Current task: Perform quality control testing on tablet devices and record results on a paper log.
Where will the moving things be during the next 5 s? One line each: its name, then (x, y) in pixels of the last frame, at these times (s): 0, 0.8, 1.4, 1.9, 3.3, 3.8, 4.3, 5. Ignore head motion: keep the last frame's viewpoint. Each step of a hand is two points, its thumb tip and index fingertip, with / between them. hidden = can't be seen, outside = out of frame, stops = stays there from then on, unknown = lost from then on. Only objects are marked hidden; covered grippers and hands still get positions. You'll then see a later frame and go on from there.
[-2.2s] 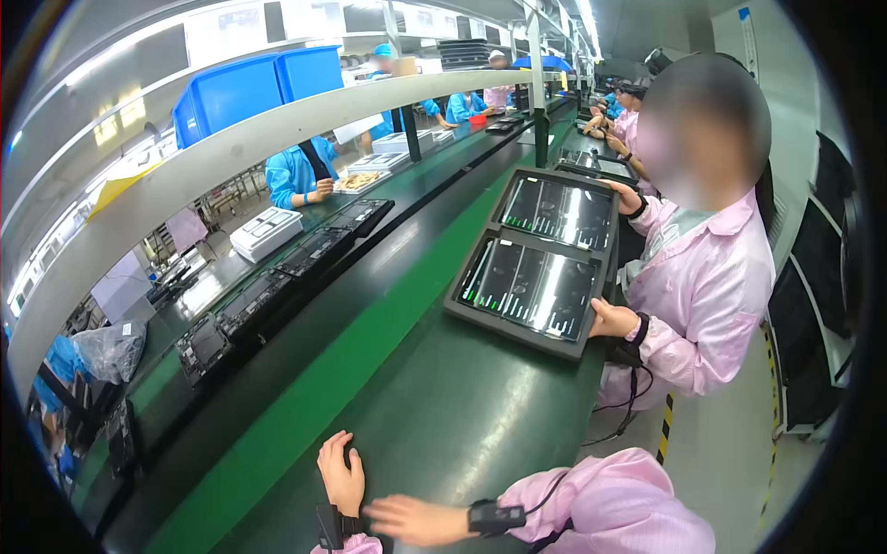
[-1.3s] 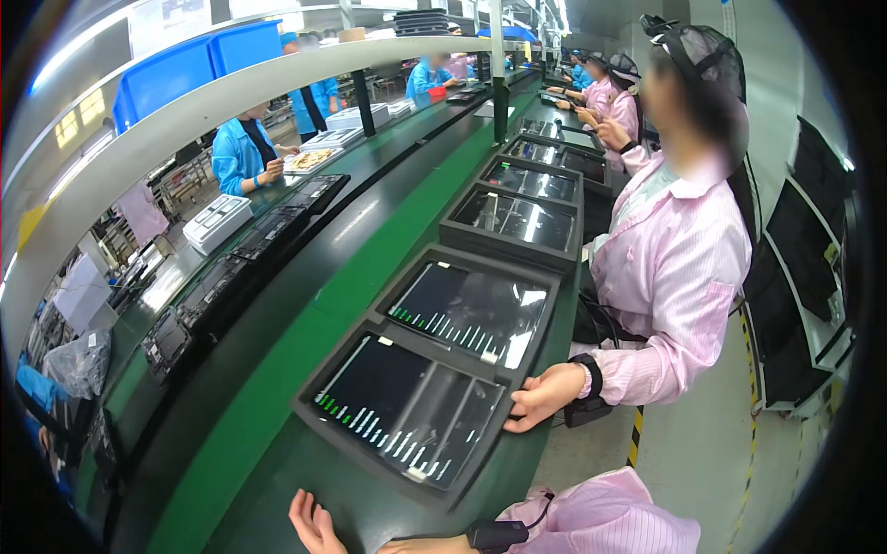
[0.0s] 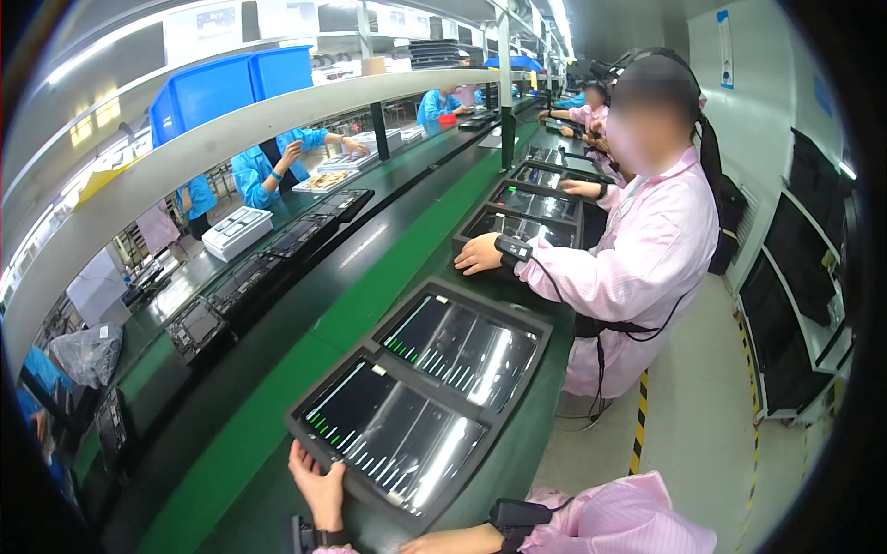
black foam tray with two tablets: (423, 397) (347, 481) (344, 512) stops
left hand: (338, 465)/(296, 440) (246, 537)/(237, 524) (265, 542)/(251, 516) (264, 540)/(246, 511) (577, 531)/(607, 507) outside outside outside
right hand: outside (383, 467)/(353, 465) (383, 421)/(365, 413) (381, 397)/(365, 389) (403, 362)/(399, 364) (459, 424)/(448, 417) (496, 524)/(495, 511) (449, 511)/(453, 497)

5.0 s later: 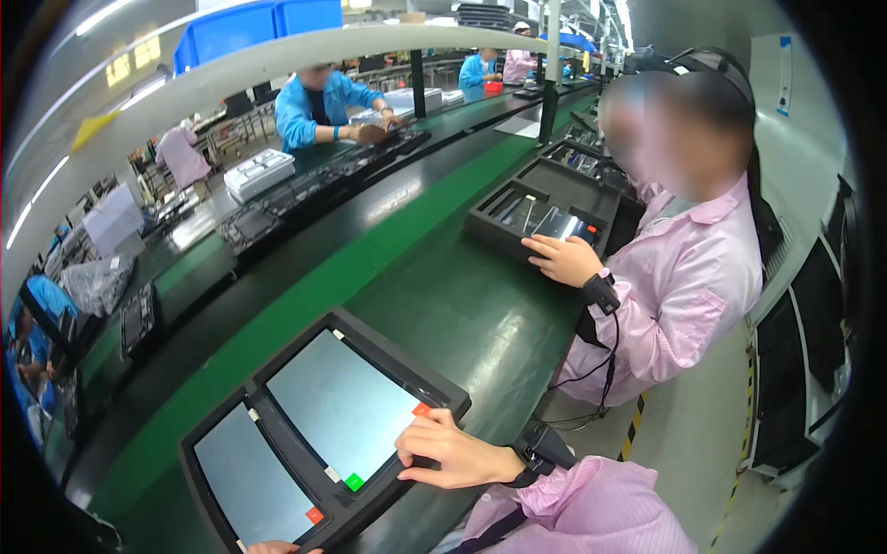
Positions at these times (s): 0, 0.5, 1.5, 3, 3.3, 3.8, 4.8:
clear screen protective film: (344, 402) (350, 406) (347, 406) (335, 403) (338, 408) (338, 423) (338, 423)
left hand: (316, 549)/(295, 551) (368, 545)/(342, 527) (411, 519)/(412, 492) (337, 470)/(332, 473) (339, 471)/(335, 473) (395, 517)/(384, 505) outside
right hand: (404, 476)/(411, 463) (405, 468)/(403, 451) (422, 466)/(411, 455) (448, 391)/(440, 384) (434, 403)/(424, 394) (345, 428)/(329, 421) (295, 462)/(297, 458)

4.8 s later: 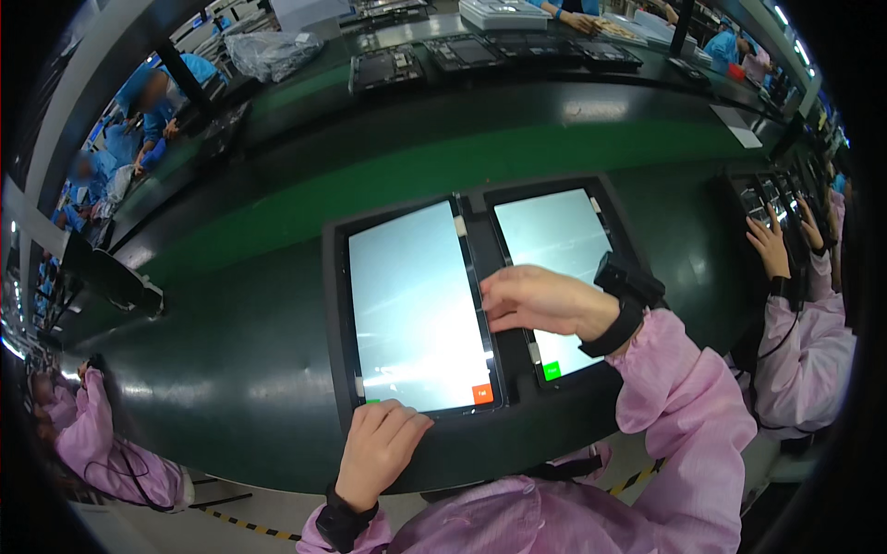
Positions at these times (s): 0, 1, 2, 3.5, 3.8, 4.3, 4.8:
left hand: (422, 428)/(423, 422) (316, 369)/(318, 374) (335, 322)/(333, 291) (335, 287)/(339, 257) (368, 336)/(376, 301) (450, 426)/(468, 382) (457, 428)/(480, 395)
right hand: (482, 301)/(474, 296) (597, 365)/(587, 350) (581, 269)/(569, 240) (524, 244)/(503, 226) (564, 280)/(549, 259) (639, 354)/(622, 325) (642, 369)/(636, 337)

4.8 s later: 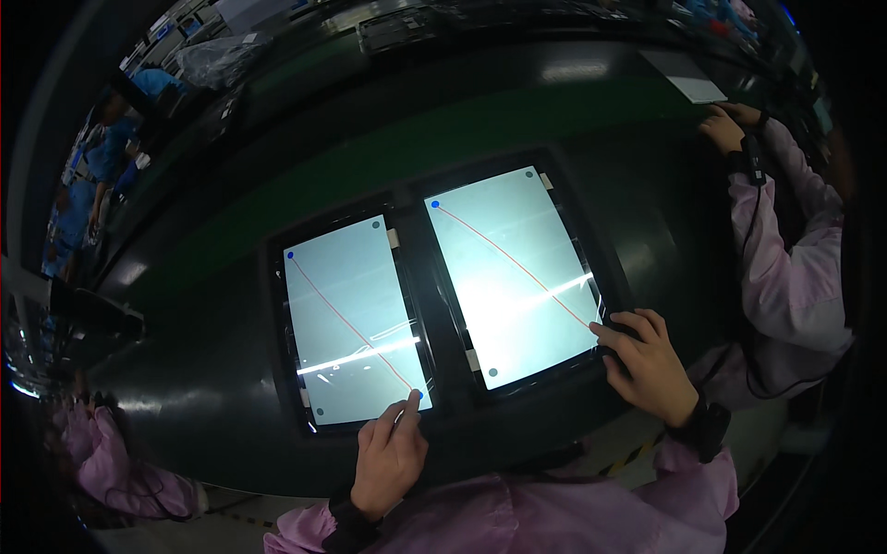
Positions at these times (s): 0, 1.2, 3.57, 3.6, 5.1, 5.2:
left hand: (410, 429)/(423, 398) (342, 292)/(352, 259) (327, 441)/(318, 413) (328, 442)/(318, 414) (323, 396)/(324, 367) (321, 410)/(323, 375)
right hand: (609, 360)/(598, 327) (548, 238)/(531, 210) (548, 370)/(532, 350) (547, 369)/(531, 348) (586, 348)/(580, 318) (587, 346)/(581, 315)

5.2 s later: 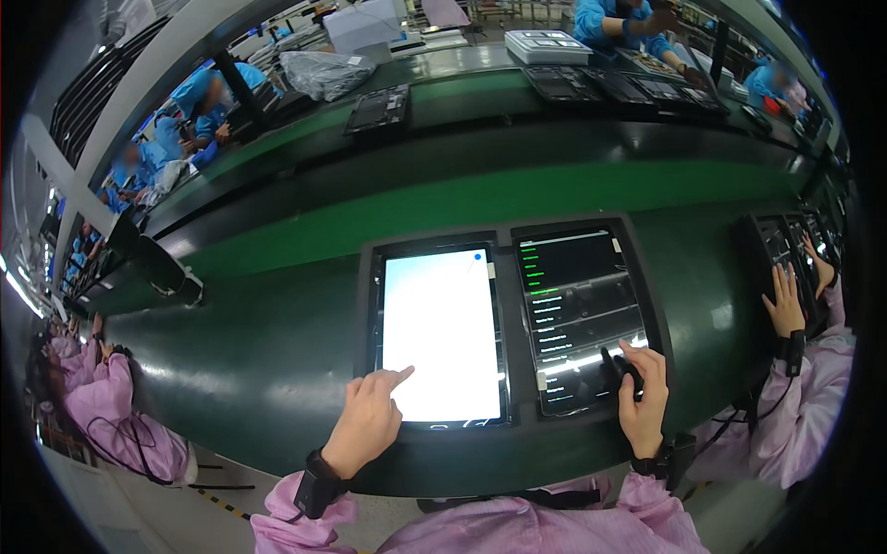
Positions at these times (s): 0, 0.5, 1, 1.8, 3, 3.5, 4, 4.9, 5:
black foam tray with two tablets: (513, 327) (513, 327) (506, 322) (537, 83) stops
left hand: (390, 405)/(403, 372) (382, 437)/(391, 408) (399, 442)/(373, 411) (357, 276)/(329, 255) (521, 426)/(523, 385) (531, 421)/(529, 381) (526, 420)/(524, 381) stops
right hand: (629, 380)/(629, 352) (633, 382)/(629, 352) (649, 418)/(683, 379) (561, 212)/(557, 171) (664, 171)/(665, 168) (664, 170)/(663, 168) (661, 169)/(660, 167) (664, 172)/(663, 167) (682, 167)/(688, 161)

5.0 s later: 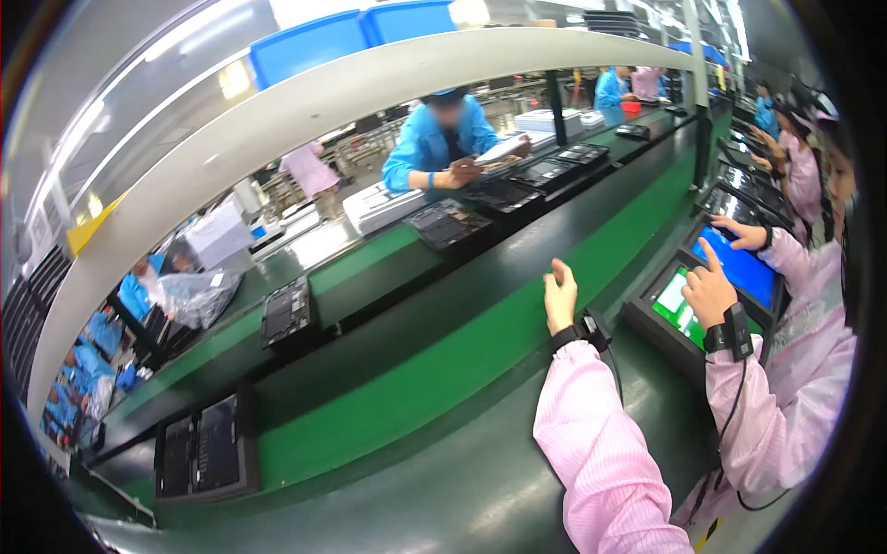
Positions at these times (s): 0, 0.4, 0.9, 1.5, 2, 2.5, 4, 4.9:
paper log sheets: (499, 152) (499, 152) (499, 152) (499, 152) (499, 152) (499, 152) (348, 461) (382, 323)
left hand: outside outside outside outside outside outside (236, 506)/(239, 480) (260, 501)/(248, 465)
right hand: (542, 275)/(547, 262) (566, 258)/(543, 220) (534, 285)/(543, 268) (532, 267)/(531, 224) (706, 399)/(672, 412) (518, 269)/(509, 269) (452, 342)/(375, 388) (448, 395)/(441, 358)

